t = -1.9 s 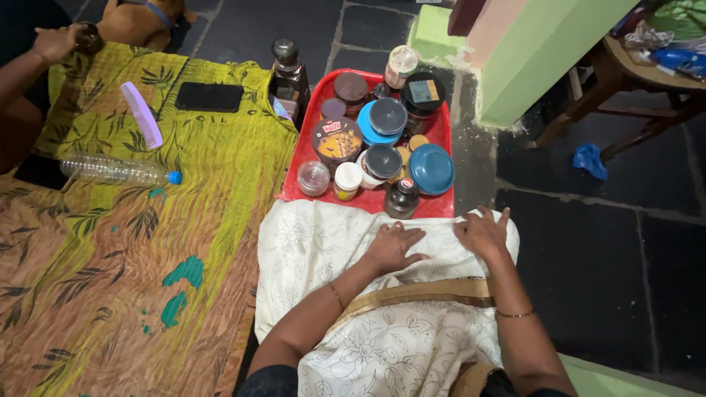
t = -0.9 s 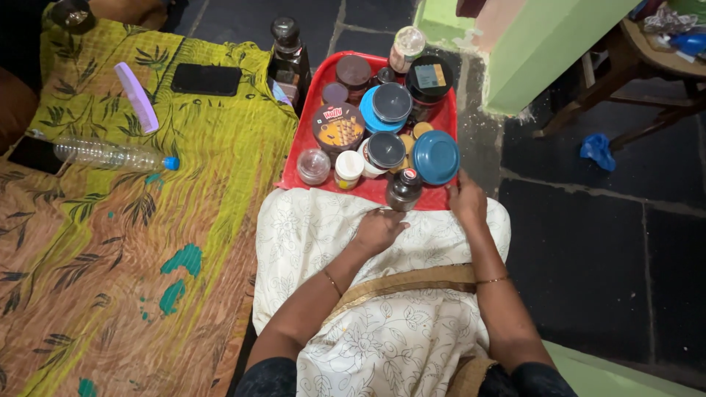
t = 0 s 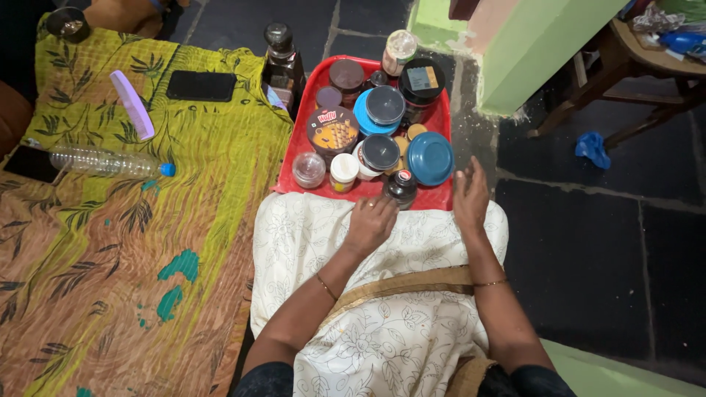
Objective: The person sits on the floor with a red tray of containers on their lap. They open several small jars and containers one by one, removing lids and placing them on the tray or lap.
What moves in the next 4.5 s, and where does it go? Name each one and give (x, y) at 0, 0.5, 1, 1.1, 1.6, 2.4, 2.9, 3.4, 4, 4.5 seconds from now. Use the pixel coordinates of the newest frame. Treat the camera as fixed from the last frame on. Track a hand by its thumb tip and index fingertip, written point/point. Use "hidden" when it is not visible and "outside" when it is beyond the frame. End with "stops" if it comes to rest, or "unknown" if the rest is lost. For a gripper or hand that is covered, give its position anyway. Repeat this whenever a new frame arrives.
black domed lid with red-and-white logo cap: (403, 180) (403, 180) (403, 180) (403, 180) (403, 180) (403, 182) (403, 187) (424, 171) (426, 170) (401, 185)
left hand: (397, 211)/(395, 201) (395, 209)/(392, 200) (392, 207)/(391, 197) (390, 207)/(389, 196) (391, 208)/(382, 190) (392, 213)/(380, 187) (398, 218)/(380, 181) stops
right hand: (460, 173)/(474, 156) (422, 189)/(447, 158) (430, 186)/(445, 161) (431, 187)/(443, 165) (410, 195)/(421, 175) (393, 190)/(403, 173) (393, 196)/(405, 176) (419, 178)/(441, 151) (421, 174)/(444, 148) (391, 195)/(410, 169)

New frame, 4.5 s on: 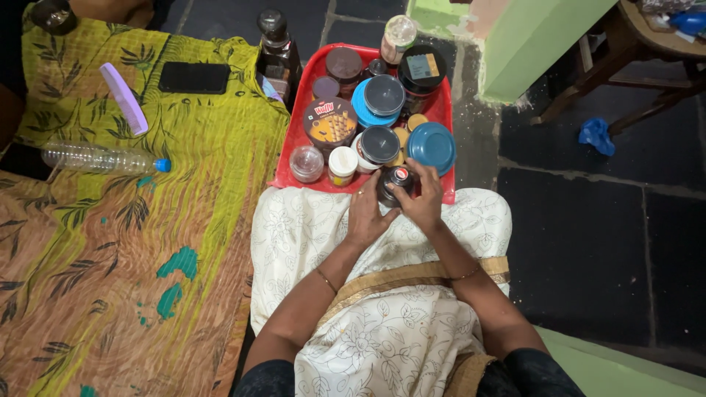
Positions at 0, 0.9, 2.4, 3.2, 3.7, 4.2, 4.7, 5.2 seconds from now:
right hand: (390, 186)/(410, 159) (387, 183)/(405, 160) (390, 177)/(400, 160) (385, 179)/(409, 160) (381, 170)/(402, 164) stops

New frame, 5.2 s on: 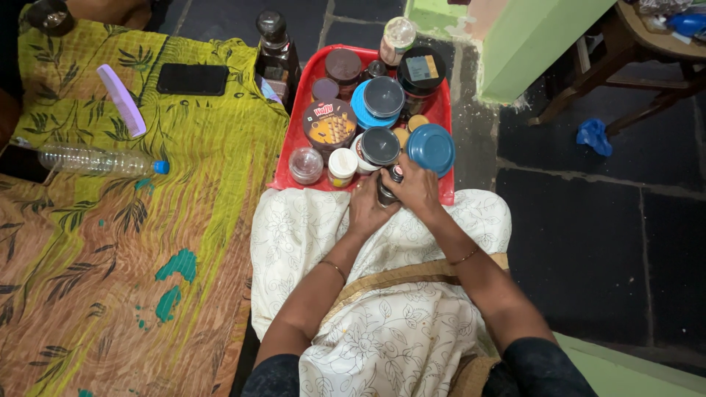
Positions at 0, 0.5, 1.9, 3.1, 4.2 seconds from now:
right hand: (382, 170)/(398, 163) (381, 167)/(398, 163) (389, 178)/(400, 161) (392, 183)/(406, 163) (386, 182)/(412, 158)

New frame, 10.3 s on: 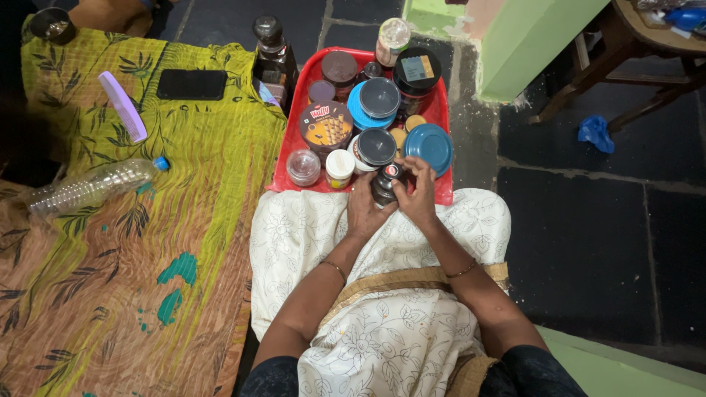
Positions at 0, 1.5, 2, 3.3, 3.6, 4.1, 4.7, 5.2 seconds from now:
black domed lid with red-and-white logo cap: (390, 173) (402, 175) (428, 152) (390, 178) (386, 183) (386, 186) (388, 181) (391, 178)
small round container with dark grey lid: (376, 147) (376, 147) (376, 147) (376, 147) (376, 147) (373, 146) (387, 136) (423, 147)
right hand: (395, 182)/(407, 158) (393, 179)/(417, 156) (425, 168)/(443, 155) (390, 190)/(414, 157) (380, 174)/(397, 133) (364, 174)/(376, 140) (374, 156)/(393, 134) (404, 160)/(426, 145)

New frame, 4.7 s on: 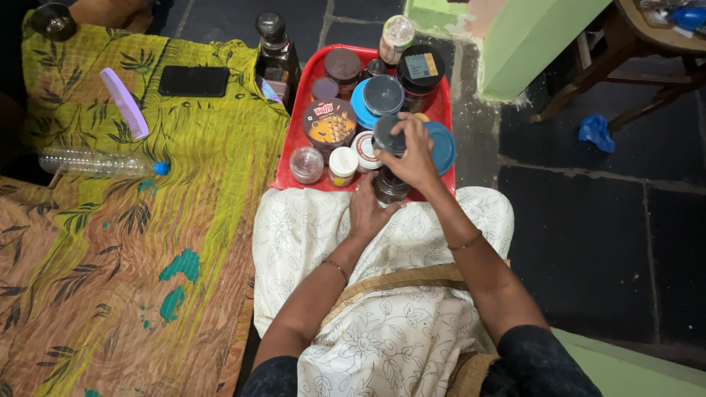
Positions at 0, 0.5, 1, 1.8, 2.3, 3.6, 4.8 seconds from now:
small dark glass jar: (389, 189) (391, 186) (398, 174) stops
small round container with dark grey lid: (390, 135) (426, 146) (432, 155) (384, 188) (385, 192) (382, 201) (382, 201)
left hand: (404, 206)/(374, 172) (399, 204)/(374, 172) (400, 209)/(378, 179) (353, 191)/(373, 168) (363, 189)/(378, 174) (359, 182)/(385, 182) (355, 182)/(384, 180)
right hand: (377, 155)/(397, 133) (407, 159)/(430, 144) (414, 167)/(436, 152) (373, 213)/(390, 188) (367, 214)/(387, 179) (369, 229)/(371, 178) (369, 228)/(372, 179)

